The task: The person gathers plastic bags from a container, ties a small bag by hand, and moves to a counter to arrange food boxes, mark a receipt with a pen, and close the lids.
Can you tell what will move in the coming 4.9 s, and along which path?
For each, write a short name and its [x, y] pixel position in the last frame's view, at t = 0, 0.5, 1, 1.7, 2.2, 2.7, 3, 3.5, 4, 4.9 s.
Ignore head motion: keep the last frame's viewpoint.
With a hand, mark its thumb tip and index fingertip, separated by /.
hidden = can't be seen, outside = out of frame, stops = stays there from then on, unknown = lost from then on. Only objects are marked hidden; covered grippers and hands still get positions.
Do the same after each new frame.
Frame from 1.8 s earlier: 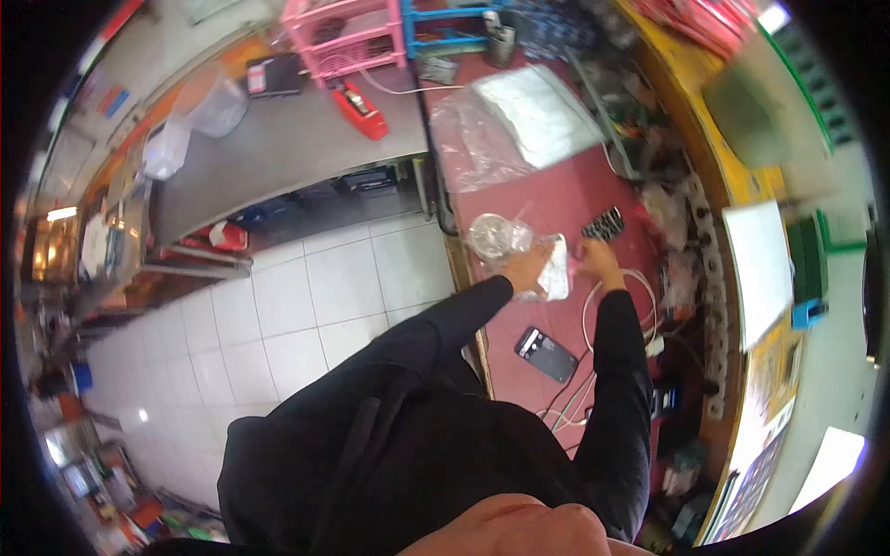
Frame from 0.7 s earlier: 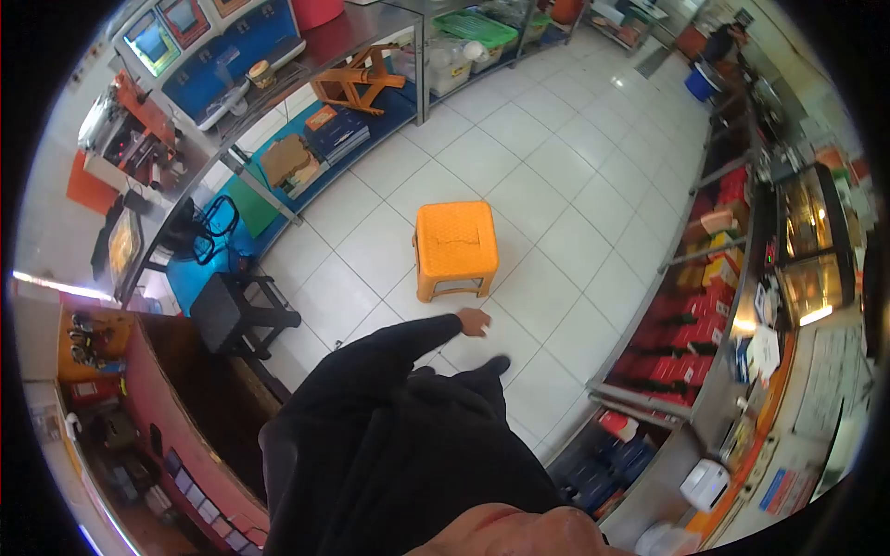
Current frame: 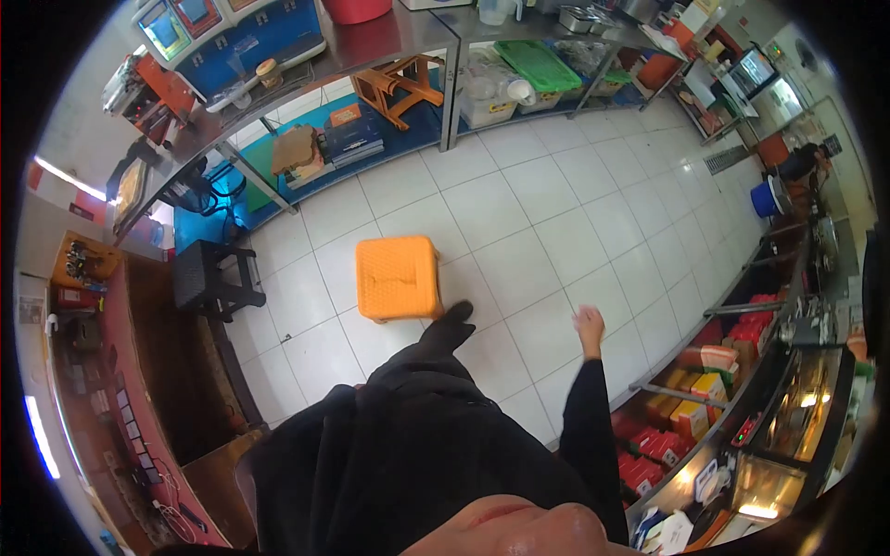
crumpled clear plastic bundle: hidden [485, 67] [485, 67] [485, 67] [485, 67] [486, 81] [484, 78] [499, 120] [500, 131] [500, 131]
left hand: [371, 390]/[368, 388] [414, 243]/[407, 240] [516, 161]/[501, 163] [511, 98]/[497, 102] [488, 95]/[481, 106] [503, 116]/[497, 125] [517, 121]/[518, 134] [535, 137]/[540, 143] [524, 149]/[528, 152] [539, 146]/[533, 153]
right hand: [580, 307]/[579, 306] [547, 220]/[549, 224] [622, 200]/[624, 202] [541, 89]/[536, 86] [484, 88]/[473, 82] [498, 88]/[489, 83] [496, 82]/[489, 77] [508, 98]/[506, 103] [456, 81]/[455, 82] [527, 112]/[516, 107]

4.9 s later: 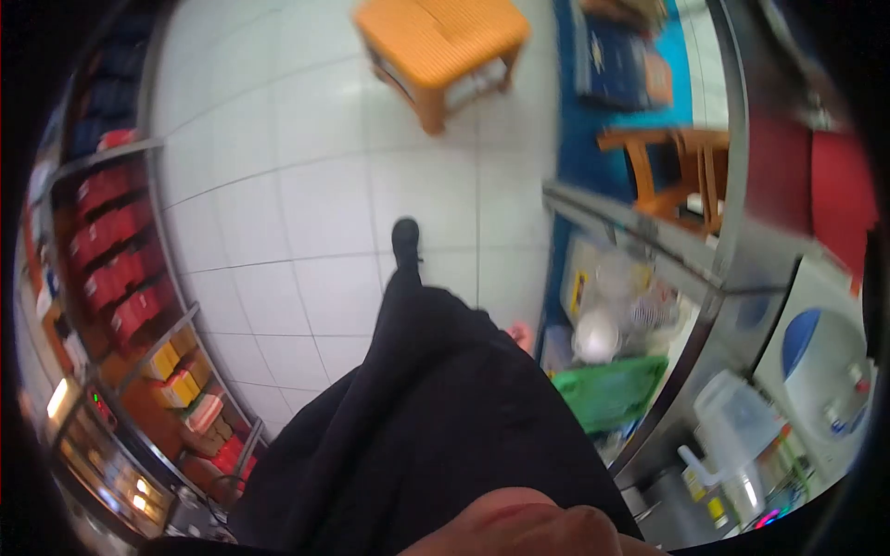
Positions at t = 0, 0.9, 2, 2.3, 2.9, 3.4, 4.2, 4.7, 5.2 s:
left hand: [450, 320]/[447, 305] [139, 163]/[141, 167] unknown
right hand: [490, 335]/[512, 319] outside unknown

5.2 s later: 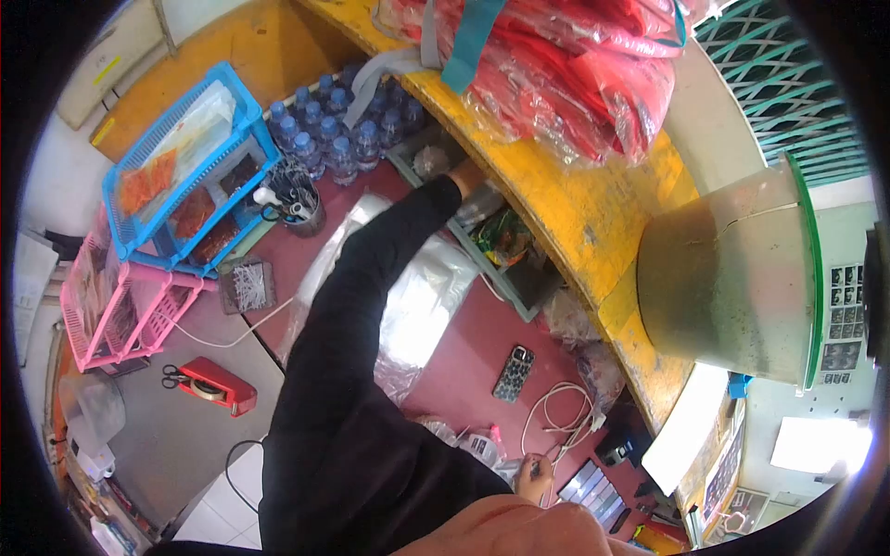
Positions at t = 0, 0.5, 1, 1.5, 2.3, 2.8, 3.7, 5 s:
small silver foil sachet: [509, 473] [506, 462] [514, 491] [521, 553] outside outside outside outside
small clear plastic bag: hidden [494, 325] [549, 446] [551, 527] outside outside outside outside
left hand: [490, 155]/[486, 149] [531, 290]/[529, 285] [505, 456]/[534, 431] [512, 523]/[517, 514] outside outside outside outside
right hand: [529, 453]/[530, 456] [524, 425]/[543, 403] [542, 446]/[531, 436] [561, 528]/[554, 520] outside outside outside outside

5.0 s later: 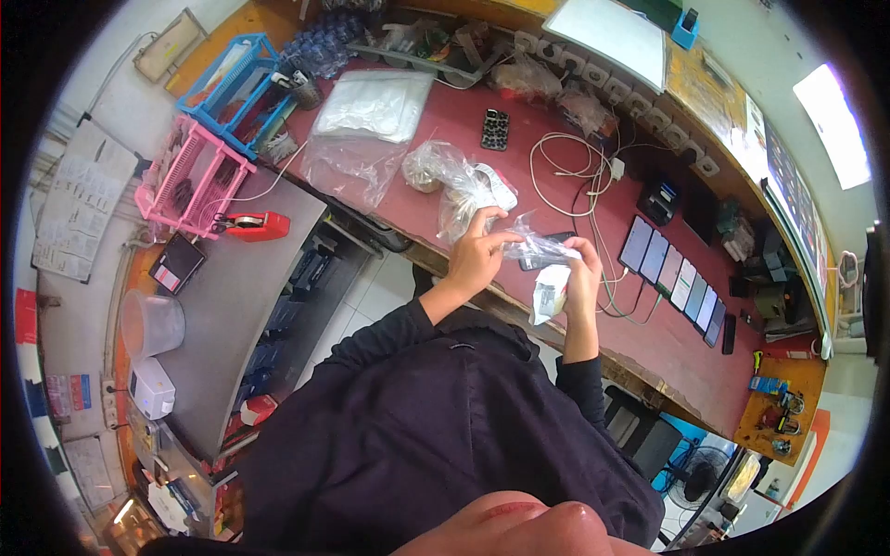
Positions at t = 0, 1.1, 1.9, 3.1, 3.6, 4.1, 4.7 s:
small silver foil sachet: [549, 293] [542, 291] [555, 254] [506, 288] [559, 287] [540, 309] [522, 318]
small clear plastic bag: [534, 249] [544, 272] [551, 251] [505, 291] [557, 287] [542, 300] [522, 313]
left hand: [504, 246]/[514, 235] [525, 266]/[548, 253] [540, 273]/[546, 218] [462, 283]/[461, 280] [484, 282]/[509, 258] [554, 274]/[570, 264] [536, 273]/[553, 253]
right hand: [566, 254]/[566, 239] [548, 281]/[581, 229] [544, 267]/[562, 231] [546, 303]/[548, 302] [627, 306]/[616, 281] [550, 292]/[546, 250] [537, 267]/[522, 270]

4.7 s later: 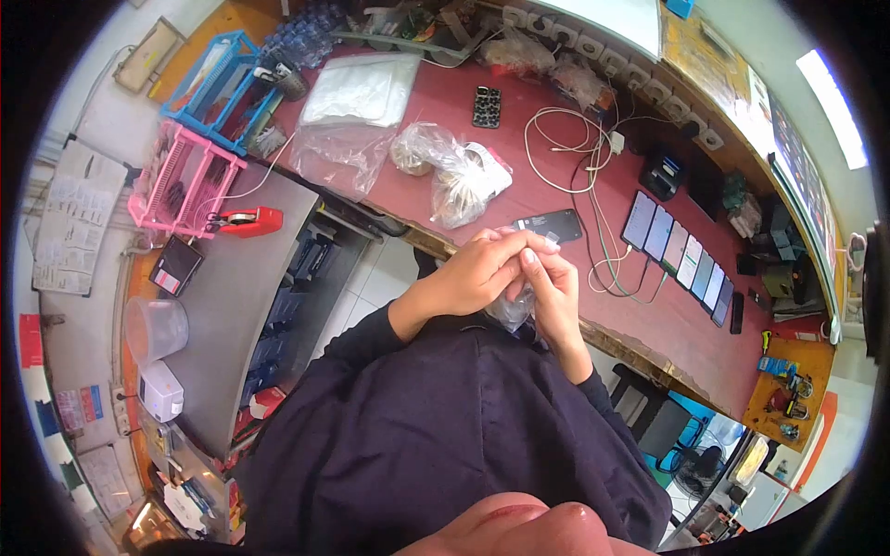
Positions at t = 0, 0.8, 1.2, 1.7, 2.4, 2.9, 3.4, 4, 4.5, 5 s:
small silver foil sachet: [512, 309] [498, 292] [484, 298] [486, 288] [469, 244] [452, 240] [425, 176] [430, 180] [403, 230] [287, 217]
small clear plastic bag: [512, 303] [499, 285] [484, 290] [487, 282] [472, 238] [451, 232] [422, 169] [427, 173] [400, 224] [287, 217]
left hand: [525, 259]/[544, 237] [505, 248]/[512, 199] [491, 235]/[485, 206] [490, 230]/[502, 232] [442, 184]/[454, 188] [450, 176]/[449, 173] [405, 123]/[408, 129] [400, 120]/[412, 135] [393, 188]/[398, 188] [259, 221]/[264, 229]
right hand: [527, 252]/[511, 256] [527, 235]/[531, 201] [503, 246]/[533, 206] [512, 251]/[533, 222] [505, 255]/[515, 254] [471, 192]/[461, 183] [430, 133]/[430, 135] [446, 124]/[444, 127] [393, 191]/[392, 167] [289, 212]/[273, 206]

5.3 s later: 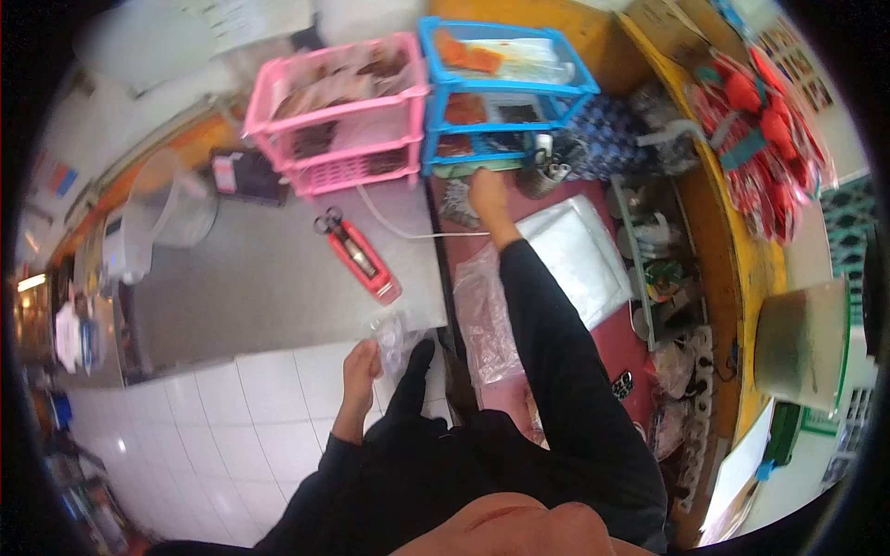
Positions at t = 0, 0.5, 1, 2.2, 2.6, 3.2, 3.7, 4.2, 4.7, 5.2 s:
small silver foil sachet: [391, 341] [424, 329] [519, 350] [506, 545] [514, 493] [582, 396] [593, 433] [577, 418] [581, 412] [585, 416]
small clear plastic bag: [391, 341] [424, 329] [526, 346] [508, 542] [515, 491] [582, 397] [595, 431] [580, 414] stops
clear plastic bag with food items: [556, 442] [556, 442] [556, 442] [556, 442] [536, 450] [544, 446] [552, 456] [547, 448] [546, 439] [544, 449]
left hand: [373, 339]/[378, 352] [400, 316]/[407, 327] [477, 316]/[490, 323] [520, 515]/[519, 519] [527, 463]/[523, 469] [574, 439]/[583, 422] [583, 456]/[579, 442] [572, 436]/[572, 422] [572, 433]/[573, 420] [566, 440]/[570, 423]
right hand: [471, 179]/[473, 176] [472, 167]/[475, 167] [568, 344]/[577, 326] [525, 525]/[527, 523] [570, 459]/[588, 453] [589, 444]/[591, 440] [618, 452]/[613, 453] [605, 442]/[599, 442] [554, 464]/[567, 447] [606, 464]/[604, 453]

